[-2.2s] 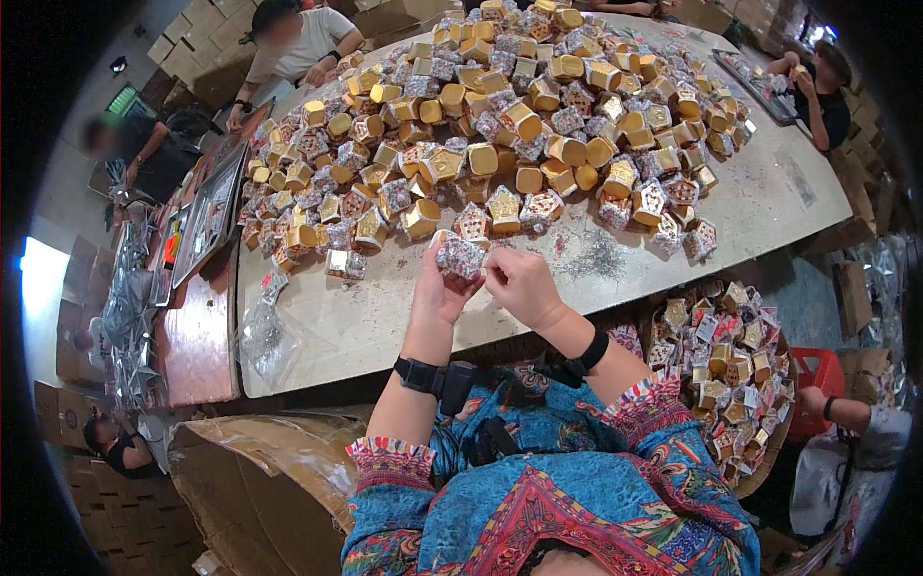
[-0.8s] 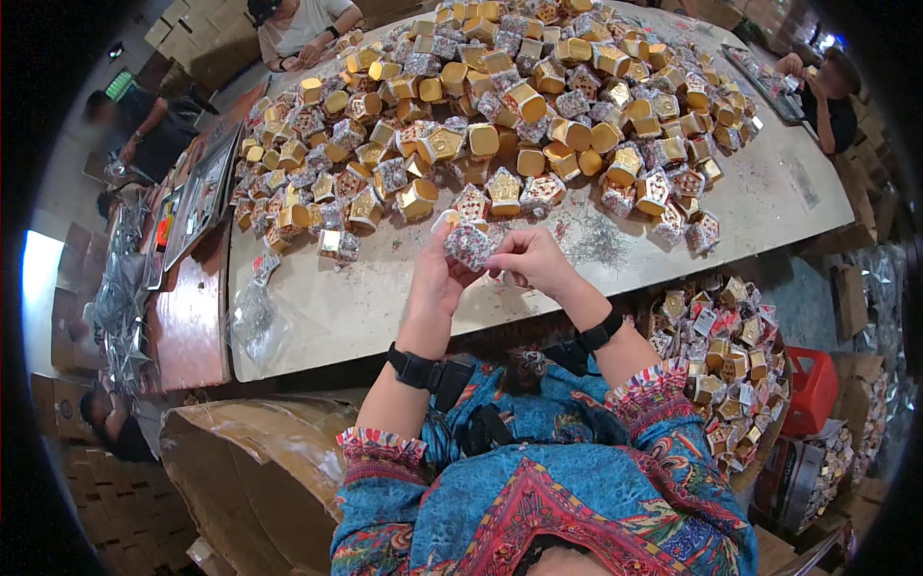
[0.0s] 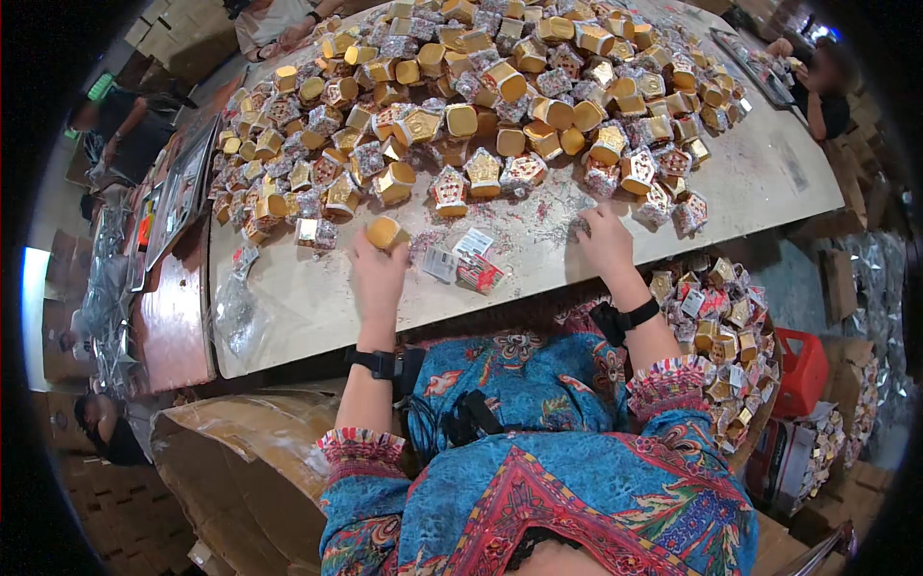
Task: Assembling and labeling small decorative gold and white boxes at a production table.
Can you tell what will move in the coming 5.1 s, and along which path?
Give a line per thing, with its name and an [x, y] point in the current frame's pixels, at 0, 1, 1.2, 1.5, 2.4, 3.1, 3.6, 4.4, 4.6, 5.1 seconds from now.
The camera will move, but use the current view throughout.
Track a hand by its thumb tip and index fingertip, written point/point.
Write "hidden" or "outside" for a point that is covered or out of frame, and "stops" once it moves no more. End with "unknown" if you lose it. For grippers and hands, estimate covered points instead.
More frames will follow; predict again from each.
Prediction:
gold and white house-shaped box: [385, 235] [460, 226] stops
red and white barcode tag: [440, 265] [490, 264] [494, 246] [513, 242] [514, 233] [510, 235] stops
left hand: [399, 242]/[378, 231] [491, 273]/[486, 259] [493, 249]/[488, 243] [509, 229]/[504, 229] [510, 213]/[520, 206] [506, 214]/[507, 208] [501, 209]/[504, 203] [500, 220]/[503, 210] [496, 219]/[500, 211] [504, 226]/[503, 209]
right hand: [581, 229]/[583, 219] [595, 190]/[589, 193] [588, 191]/[583, 194] [577, 191]/[574, 196] [530, 209]/[530, 216] [546, 210]/[551, 216] [514, 230]/[517, 223] [579, 194]/[577, 193] [536, 215]/[535, 202] [523, 226]/[527, 223]

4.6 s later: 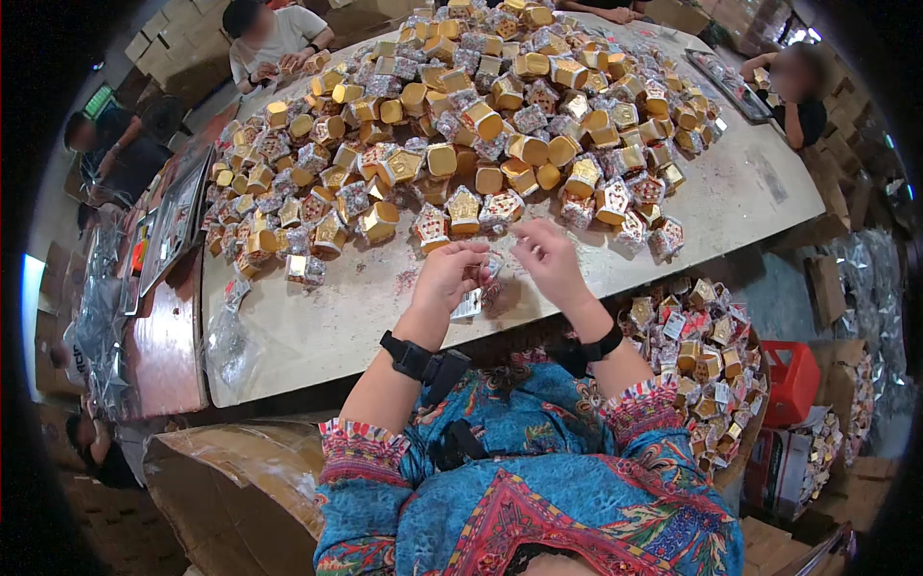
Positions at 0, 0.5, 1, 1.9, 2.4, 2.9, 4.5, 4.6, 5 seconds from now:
gold and white house-shaped box: [430, 228] [430, 228] [430, 228] [430, 228] [430, 228] [437, 215] [424, 264] stops
red and white barcode tag: [487, 271] [491, 270] [491, 281] [474, 306] [465, 309] [467, 307] hidden hidden hidden
left hand: [481, 255]/[485, 246] [489, 262]/[488, 245] [484, 260]/[480, 259] [462, 296]/[470, 280] [461, 294]/[462, 306] [456, 231]/[429, 204] [429, 278]/[422, 241] stops
right hand: [519, 250]/[518, 238] [506, 262]/[510, 258] [507, 259]/[510, 257] [481, 285]/[483, 290] [474, 309]/[475, 303] [486, 284]/[487, 281] [450, 269]/[458, 262] stops

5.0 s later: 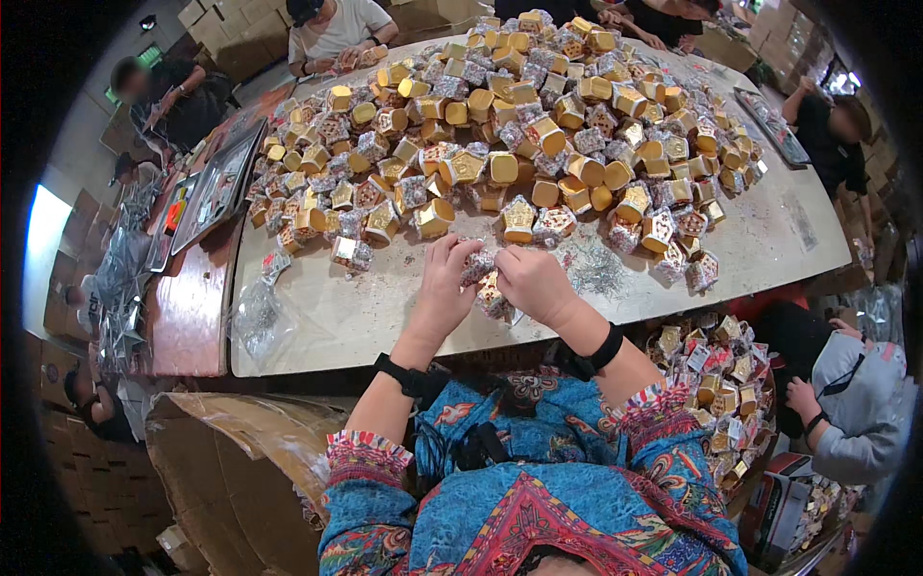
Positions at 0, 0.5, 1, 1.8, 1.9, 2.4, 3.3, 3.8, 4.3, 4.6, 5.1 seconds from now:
gold and white house-shaped box: [477, 266] [474, 269] [485, 272] [481, 281] [489, 282] [482, 287] [484, 282] [477, 281] [491, 274] [475, 275] [433, 289]
left hand: [472, 282]/[478, 246] [476, 287]/[475, 247] [486, 290]/[492, 250] [554, 472]/[542, 427] [584, 429]/[568, 387] [623, 525]/[615, 480] [696, 399]/[734, 389] [613, 420]/[641, 379] [487, 298]/[492, 248] [476, 292]/[468, 254] [438, 301]/[429, 263]
right hand: [501, 276]/[506, 270] [504, 268]/[505, 265] [505, 268]/[510, 272] [500, 279]/[506, 283] [505, 277]/[512, 282] [506, 279]/[511, 282] [503, 272]/[509, 276] [493, 274]/[500, 278] [495, 266]/[501, 271] [519, 255]/[519, 254] [601, 278]/[600, 273]

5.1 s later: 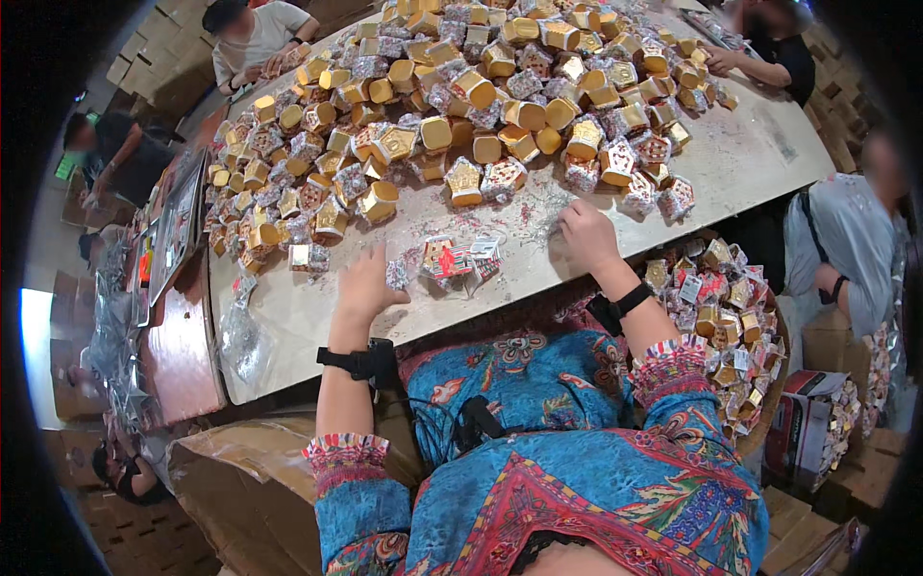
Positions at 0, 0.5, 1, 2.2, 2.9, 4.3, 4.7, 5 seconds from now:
red and white barcode tag: [485, 249] [485, 245] [486, 240] [497, 233] [499, 241] [475, 278] [473, 279] [466, 277]
left hand: [401, 284]/[384, 248] [488, 260]/[474, 246] [487, 257]/[488, 216] [493, 255]/[494, 202] [497, 252]/[498, 217] [462, 254]/[473, 235] [462, 254]/[463, 244] [459, 260]/[455, 259]
right hand: [566, 223]/[565, 219] [577, 211]/[580, 209] [575, 194]/[574, 196] [518, 210]/[519, 212] [521, 203]/[518, 206] [479, 246]/[481, 252] [477, 249]/[478, 254] [473, 263]/[474, 258]

